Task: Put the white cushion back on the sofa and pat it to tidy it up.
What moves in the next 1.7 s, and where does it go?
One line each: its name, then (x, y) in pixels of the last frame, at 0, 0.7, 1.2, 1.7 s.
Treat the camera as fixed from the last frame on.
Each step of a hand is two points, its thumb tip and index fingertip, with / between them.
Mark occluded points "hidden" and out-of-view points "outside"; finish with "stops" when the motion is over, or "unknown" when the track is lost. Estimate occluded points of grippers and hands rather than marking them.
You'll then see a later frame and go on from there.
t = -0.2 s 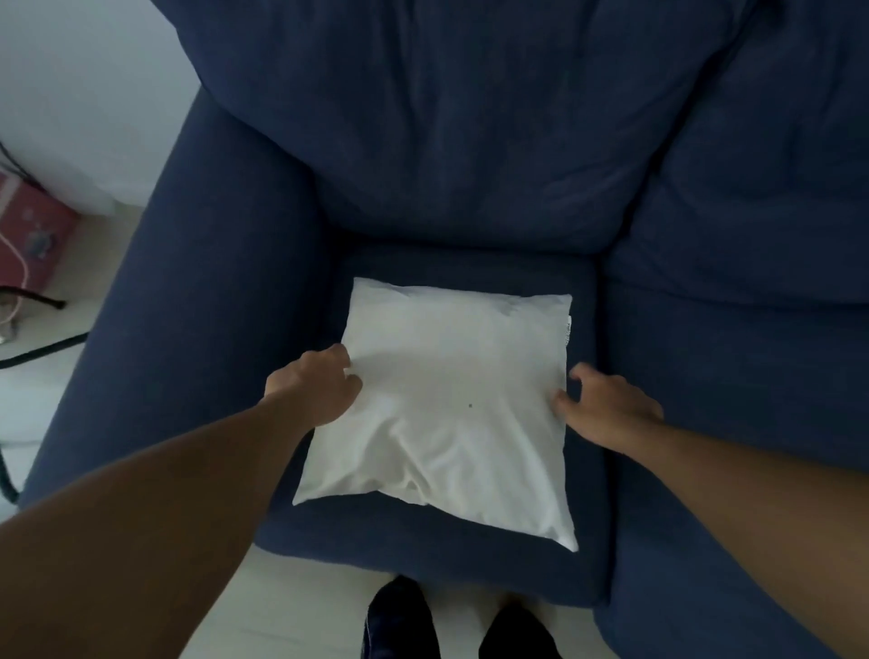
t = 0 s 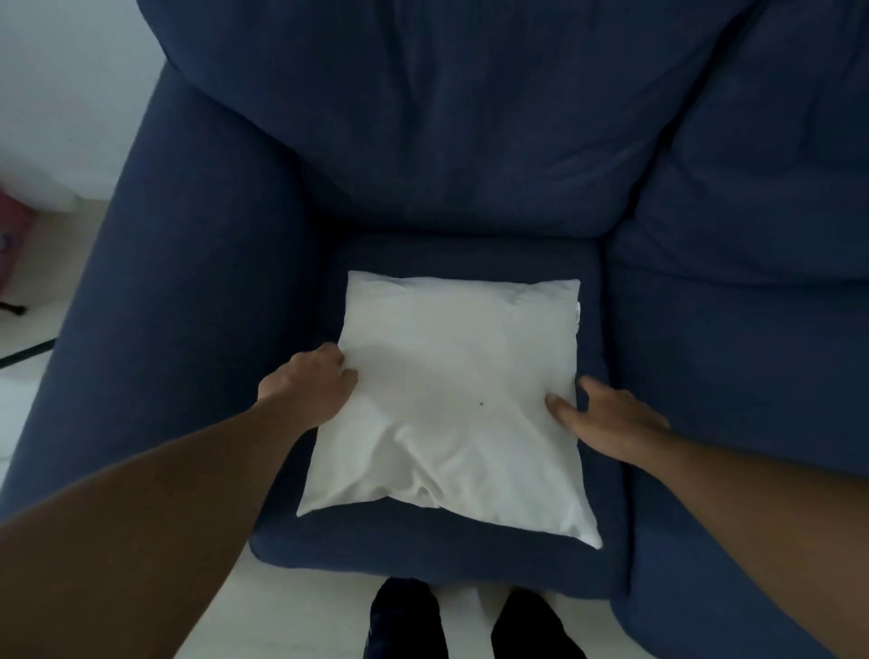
white square cushion: (459, 397) (464, 349) (471, 188) (484, 147)
left hand: (350, 364)/(338, 362) (351, 282)/(340, 320) (316, 72)/(355, 130) (435, 178)/(438, 107)
right hand: (548, 392)/(569, 394) (569, 306)/(577, 339) (613, 176)/(594, 174) (546, 175)/(546, 127)

